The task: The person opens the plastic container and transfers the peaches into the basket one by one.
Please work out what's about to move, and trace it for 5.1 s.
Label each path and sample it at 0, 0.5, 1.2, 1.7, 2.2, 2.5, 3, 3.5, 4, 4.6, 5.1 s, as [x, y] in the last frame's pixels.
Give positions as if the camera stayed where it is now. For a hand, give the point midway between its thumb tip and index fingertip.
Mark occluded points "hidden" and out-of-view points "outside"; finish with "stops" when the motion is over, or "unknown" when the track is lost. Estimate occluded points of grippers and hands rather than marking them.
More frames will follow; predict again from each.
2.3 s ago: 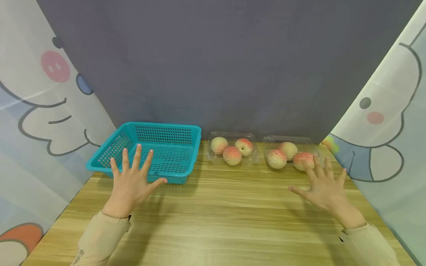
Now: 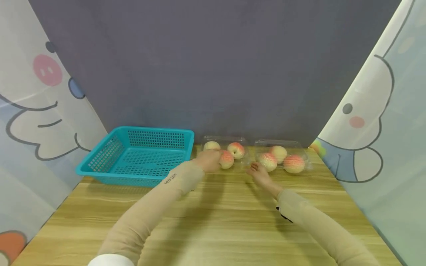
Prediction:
left hand: [222, 162] [235, 158] [234, 159] [234, 159] [235, 160] [238, 161] [240, 160] [240, 160] [240, 159] [243, 158] [243, 156]

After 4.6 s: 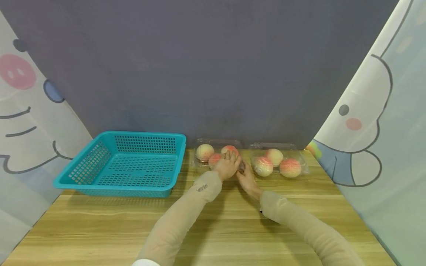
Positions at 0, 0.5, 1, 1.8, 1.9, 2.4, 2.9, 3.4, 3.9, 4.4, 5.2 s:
left hand: [239, 162] [238, 160] [239, 164] [231, 163] [227, 163] [210, 161] [203, 158] [204, 157] unknown

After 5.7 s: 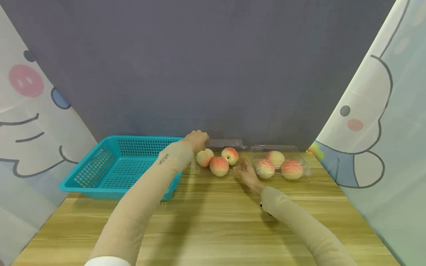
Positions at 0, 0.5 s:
left hand: [206, 146] [205, 129]

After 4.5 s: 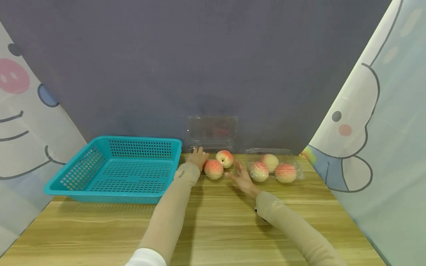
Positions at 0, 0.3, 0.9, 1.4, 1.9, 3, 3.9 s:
pale yellow peach: [198, 158] [199, 158] [199, 158] [204, 154] [209, 152] [194, 151] [155, 148]
left hand: [204, 162] [206, 160] [205, 158] [208, 155] [214, 155] [198, 153] [157, 150]

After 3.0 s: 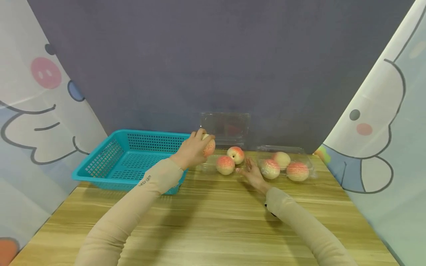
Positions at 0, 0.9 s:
pale yellow peach: [206, 145] [169, 142]
left hand: [210, 148] [171, 144]

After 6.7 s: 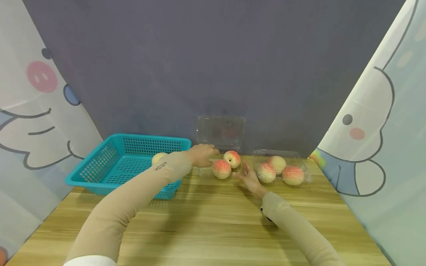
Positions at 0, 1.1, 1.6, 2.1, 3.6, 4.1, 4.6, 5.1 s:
pink and yellow peach: [222, 169] [223, 169] [222, 169] hidden [214, 160] [215, 157] stops

